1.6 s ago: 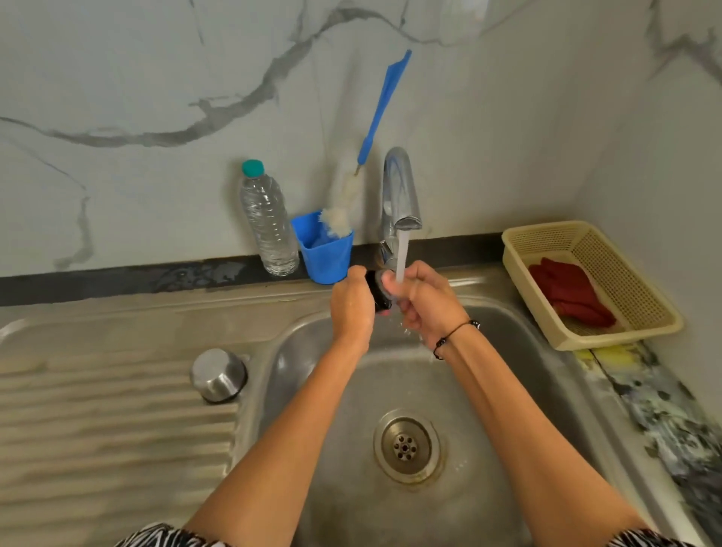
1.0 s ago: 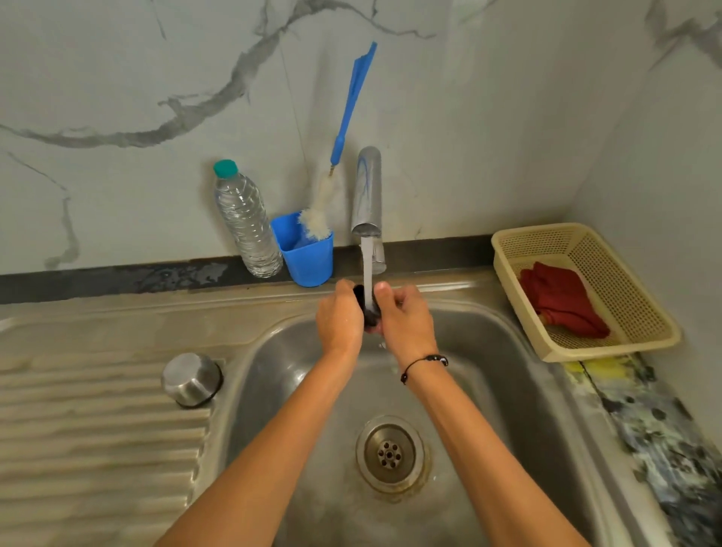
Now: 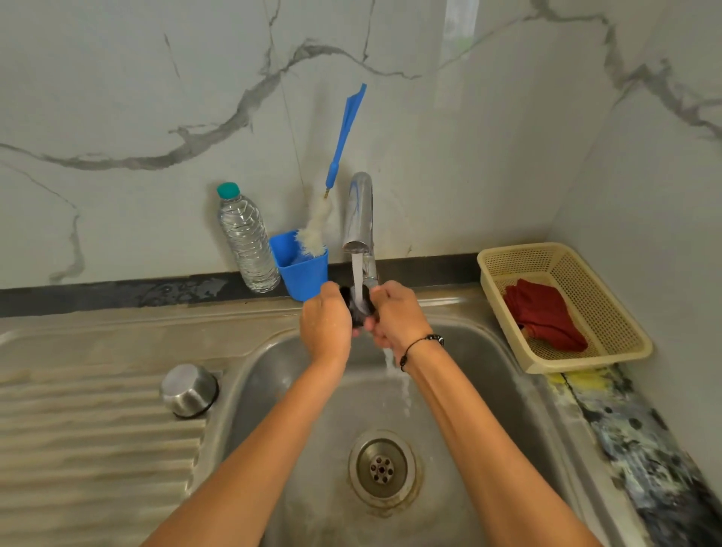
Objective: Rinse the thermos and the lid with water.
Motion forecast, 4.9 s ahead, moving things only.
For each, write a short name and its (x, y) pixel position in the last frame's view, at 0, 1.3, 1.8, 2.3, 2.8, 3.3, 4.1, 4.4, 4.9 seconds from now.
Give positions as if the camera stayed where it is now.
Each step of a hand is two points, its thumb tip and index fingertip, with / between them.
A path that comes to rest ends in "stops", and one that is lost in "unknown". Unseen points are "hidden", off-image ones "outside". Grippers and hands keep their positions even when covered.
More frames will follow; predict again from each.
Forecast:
black thermos stopper lid: (357, 306) (349, 305) (350, 311) (367, 318) (371, 306) (371, 309) (360, 331) (367, 322) (357, 312)
left hand: (328, 287)/(347, 303) (325, 277)/(340, 310) (348, 269)/(361, 311) (341, 275)/(348, 313) (347, 298)/(367, 295) (358, 329)/(361, 300) (339, 333)/(340, 315) (350, 310)/(360, 294) (343, 307)/(346, 284)
right hand: (374, 289)/(365, 299) (362, 274)/(354, 301) (356, 283)/(360, 300) (374, 303)/(358, 319) (363, 305)/(370, 287) (354, 308)/(363, 281) (363, 348)/(359, 315) (370, 302)/(375, 300) (370, 279)/(359, 294)

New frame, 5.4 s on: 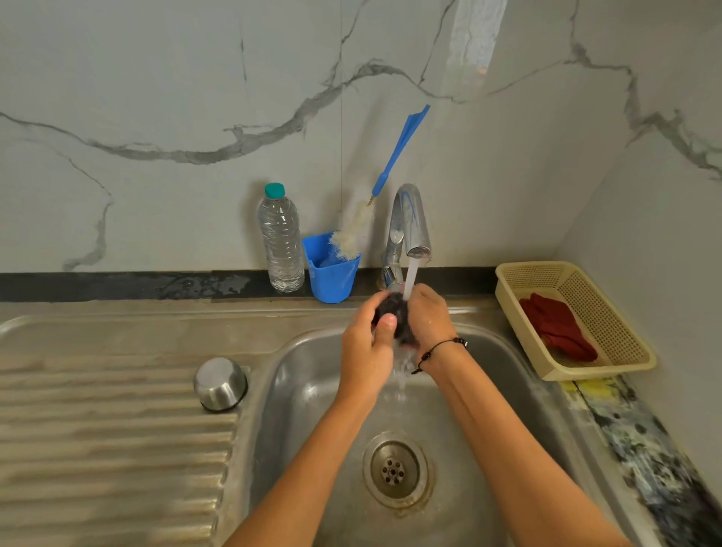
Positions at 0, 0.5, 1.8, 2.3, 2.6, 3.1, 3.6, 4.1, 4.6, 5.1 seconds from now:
black thermos stopper lid: (394, 316) (389, 314) (401, 321) (401, 315) (404, 319) (410, 314) (407, 320) (402, 310) (399, 316) (400, 319)
left hand: (388, 310)/(387, 286) (397, 313)/(393, 283) (404, 314)/(399, 297) (401, 310)/(400, 280) (415, 318)/(400, 284) (414, 317)/(403, 291) (409, 322)/(401, 294) (398, 315)/(392, 283) (397, 309)/(393, 291) (395, 325)/(400, 285)
right hand: (408, 286)/(394, 297) (390, 286)/(384, 305) (404, 297)/(391, 314) (402, 285)/(390, 305) (405, 288)/(388, 307) (412, 290)/(403, 304) (408, 292)/(392, 312) (403, 284)/(387, 297) (398, 301)/(403, 301) (399, 292)/(386, 304)

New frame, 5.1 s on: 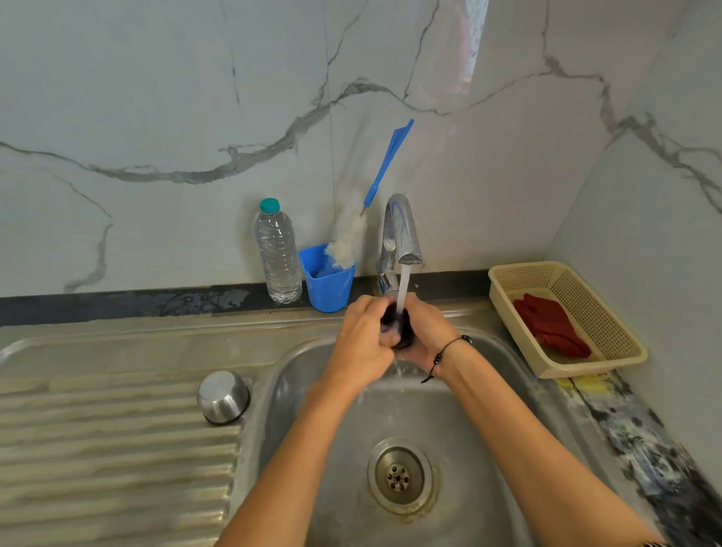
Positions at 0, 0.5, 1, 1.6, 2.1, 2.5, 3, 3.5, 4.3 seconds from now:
black thermos stopper lid: (396, 325) (394, 327) (394, 324) (400, 322) (397, 325) (403, 322) (402, 352) (378, 330) (153, 510)
left hand: (392, 331)/(395, 291) (408, 333)/(370, 271) (408, 322)/(389, 298) (408, 340)/(395, 304) (392, 344)/(385, 295) (388, 337)/(389, 297) (394, 366)/(379, 324) (380, 354)/(356, 305) (156, 536)/(123, 499)
right hand: (394, 298)/(382, 311) (390, 314)/(383, 318) (380, 307)/(380, 313) (388, 303)/(385, 314) (409, 349)/(398, 310) (402, 352)/(394, 306) (393, 358)/(402, 334) (366, 336)/(382, 298) (182, 490)/(149, 485)

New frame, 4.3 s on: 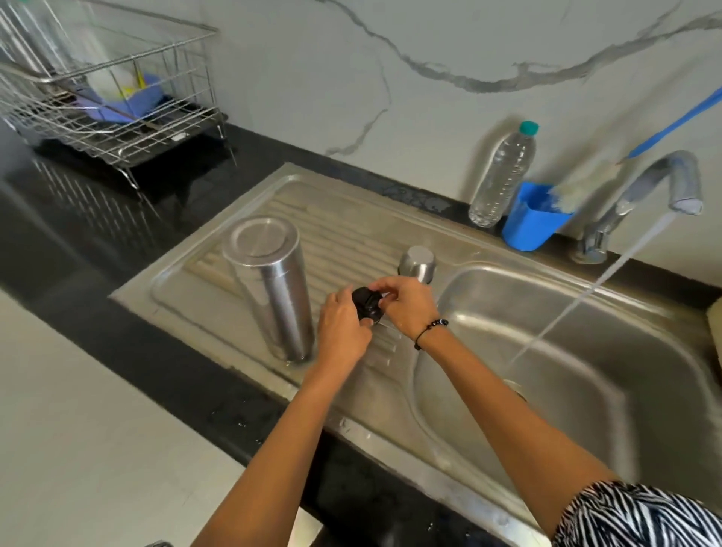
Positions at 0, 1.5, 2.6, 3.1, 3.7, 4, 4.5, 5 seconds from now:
steel thermos cup cap: (416, 265) (521, 279) (571, 296) (575, 297) (571, 295) (568, 305) (584, 292) (585, 280)
left hand: (367, 318)/(353, 287) (523, 260)/(528, 267) (575, 275)/(583, 293) (578, 277)/(589, 288) (574, 277)/(586, 287) (575, 289)/(586, 299) (584, 277)/(600, 288) (573, 269)/(596, 283)
right hand: (392, 300)/(371, 287) (556, 303)/(535, 276) (579, 322)/(568, 309) (574, 311)/(569, 311) (561, 312)/(555, 318) (574, 333)/(563, 328) (584, 296)/(571, 310) (578, 277)/(548, 292)

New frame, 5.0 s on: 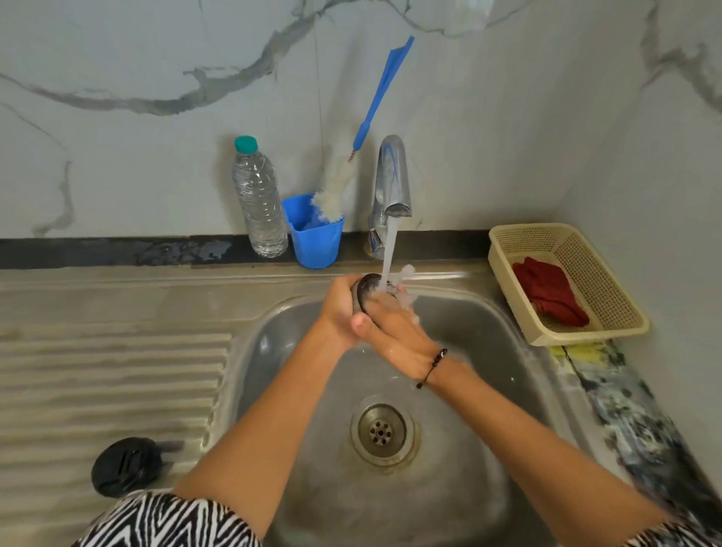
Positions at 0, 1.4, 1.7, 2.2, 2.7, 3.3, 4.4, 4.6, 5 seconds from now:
steel thermos cup cap: (370, 295) (364, 293) (365, 298) (383, 293) (390, 292) (394, 283) (382, 298) (385, 297) (396, 286)
left hand: (365, 278)/(387, 288) (359, 283)/(372, 287) (360, 280)/(373, 284) (365, 264)/(380, 274) (373, 270)/(382, 286) (376, 260)/(392, 271) (381, 278)/(398, 290) (375, 262)/(391, 275) (371, 254)/(385, 270)
right hand: (345, 316)/(346, 319) (365, 290)/(355, 319) (363, 302)/(344, 320) (391, 284)/(370, 297) (399, 263)/(374, 281) (398, 271)/(388, 276) (390, 273)/(382, 293) (394, 273)/(388, 294) (396, 268)/(390, 280)

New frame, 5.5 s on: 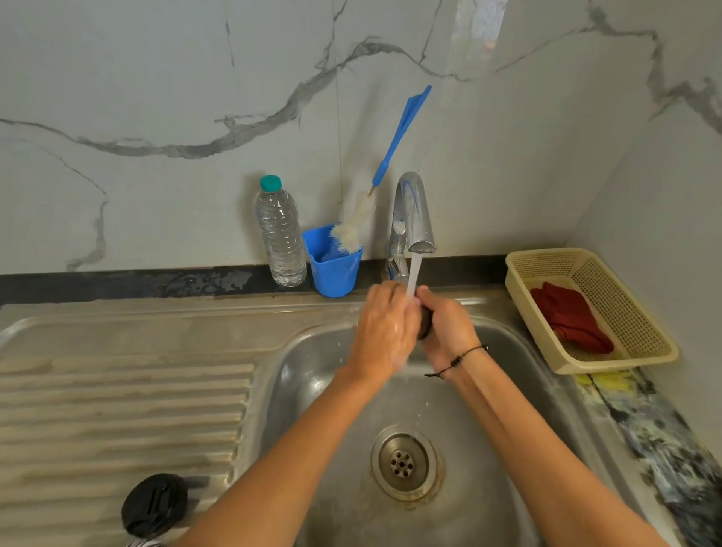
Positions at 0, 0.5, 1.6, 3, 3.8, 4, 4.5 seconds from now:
steel thermos cup cap: (420, 319) (401, 315) (408, 316) (424, 321) (401, 322) (417, 296) (403, 309)
left hand: (412, 297)/(409, 294) (395, 294)/(414, 310) (387, 273)/(410, 281) (423, 274)/(423, 287) (384, 315)/(398, 321) (376, 340)/(386, 335) (379, 352)/(387, 348)
right hand: (419, 283)/(395, 291) (412, 292)/(398, 307) (415, 296)/(395, 292) (426, 295)/(409, 285) (405, 324)/(401, 335) (418, 323)/(415, 329) (407, 342)/(408, 349)

